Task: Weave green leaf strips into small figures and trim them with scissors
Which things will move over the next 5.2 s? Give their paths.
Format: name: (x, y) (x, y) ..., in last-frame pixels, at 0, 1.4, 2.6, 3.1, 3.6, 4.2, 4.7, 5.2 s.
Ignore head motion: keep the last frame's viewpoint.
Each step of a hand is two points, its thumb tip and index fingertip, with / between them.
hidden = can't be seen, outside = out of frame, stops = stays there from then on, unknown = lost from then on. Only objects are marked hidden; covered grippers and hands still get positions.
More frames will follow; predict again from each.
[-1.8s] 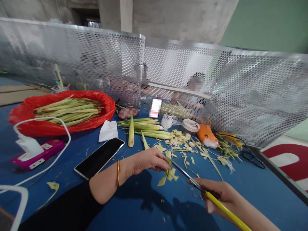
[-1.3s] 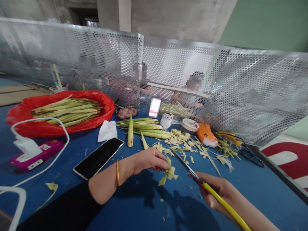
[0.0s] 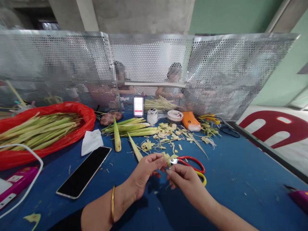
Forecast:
small woven leaf figure: (168, 160) (162, 165) (209, 130) stops
short piece of white string: (212, 143) (212, 143) hidden hidden (184, 149) (165, 156) (189, 148) (185, 148)
left hand: (169, 160)/(167, 162) (166, 159)/(161, 165) (167, 163)/(166, 164) (167, 169)/(167, 169) (166, 157)/(166, 152) (158, 150)/(157, 157) (148, 143)/(145, 151) (154, 148)/(152, 156)
right hand: (165, 169)/(169, 180) (171, 177)/(176, 189) (211, 130)/(205, 135) (214, 142)/(211, 143) (188, 148)/(189, 154) (176, 158)/(178, 164) (198, 142)/(199, 145) (192, 143)/(194, 148)

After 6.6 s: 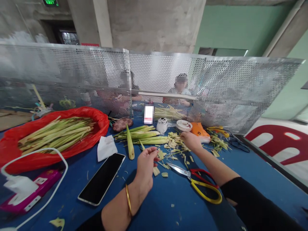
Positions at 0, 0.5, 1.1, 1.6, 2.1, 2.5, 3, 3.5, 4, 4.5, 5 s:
scissors with red and yellow handles: (193, 177) (193, 177) (193, 177) (193, 177) (193, 177) (193, 177) (193, 177) (193, 177) (193, 177) (194, 178) (195, 185)
pile of leaf scraps: (177, 143) (177, 143) (177, 143) (177, 143) (177, 143) (177, 143) (177, 143) (177, 143) (179, 141) (184, 142) (184, 142)
left hand: (158, 152)/(157, 150) (152, 148)/(151, 145) (150, 147)/(150, 144) (155, 147)/(154, 146) (157, 149)/(158, 150) (142, 139)/(144, 139) (135, 137)/(137, 136) (136, 138)/(139, 137) (138, 138)/(141, 138) (140, 140)/(143, 139) (143, 142)/(146, 141)
right hand: (180, 139)/(181, 137) (171, 157)/(168, 154) (182, 134)/(182, 132) (169, 144)/(168, 146) (161, 159)/(158, 159) (176, 148)/(173, 150) (163, 153)/(162, 154) (164, 153)/(161, 150) (185, 139)/(184, 138) (213, 189)/(194, 170) (198, 189)/(188, 182)

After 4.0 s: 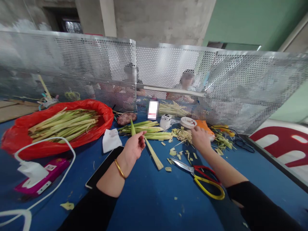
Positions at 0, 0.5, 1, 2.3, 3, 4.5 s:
scissors with red and yellow handles: (196, 173) (200, 175) (204, 182) (211, 161) (228, 168) (210, 157)
left hand: (143, 133)/(146, 132) (145, 134)/(148, 133) (148, 136)/(151, 136) (152, 138)/(154, 137) (154, 139)/(157, 139) (163, 147)/(167, 148)
right hand: (190, 136)/(188, 135) (216, 185)/(197, 166) (202, 184)/(192, 177) (215, 167)/(210, 159) (234, 173)/(220, 165) (214, 161)/(210, 154)

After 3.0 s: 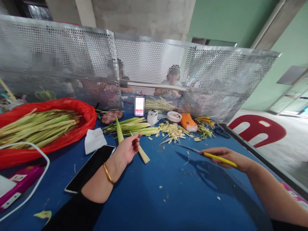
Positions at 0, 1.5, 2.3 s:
scissors with red and yellow handles: (205, 154) (192, 147) (211, 156)
left hand: (138, 135)/(141, 135) (148, 142)/(151, 143) (170, 167)/(173, 172)
right hand: (210, 157)/(200, 153) (195, 149)/(192, 143) (186, 137)/(184, 139)

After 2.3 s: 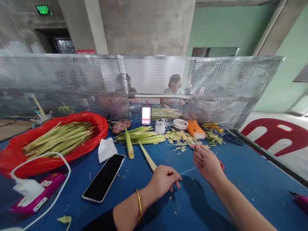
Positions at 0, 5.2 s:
left hand: (180, 176)/(183, 182) (157, 140)/(157, 137)
right hand: (194, 145)/(192, 147) (274, 210)/(255, 208)

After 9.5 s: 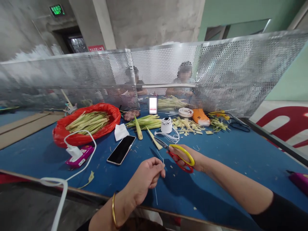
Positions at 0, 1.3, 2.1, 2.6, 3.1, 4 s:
scissors with red and yellow handles: (172, 150) (203, 161) stops
spool of white string: (167, 125) (173, 120) (169, 123) (169, 111) (165, 105) (160, 108)
long piece of white string: (156, 186) (231, 152) (252, 158) stops
pale tapered leaf strip: (154, 139) (154, 139) (154, 139) (154, 139) (154, 139) (169, 142)
left hand: (166, 163)/(162, 169) (177, 127)/(179, 129) (168, 125)/(167, 121) (169, 112)/(166, 106) (166, 107)/(164, 102) (168, 139)/(167, 143)
right hand: (167, 147)/(170, 154) (248, 141)/(243, 146) (211, 136)/(209, 135) (198, 145)/(197, 147) (197, 149)/(194, 149) (166, 140)/(167, 145)

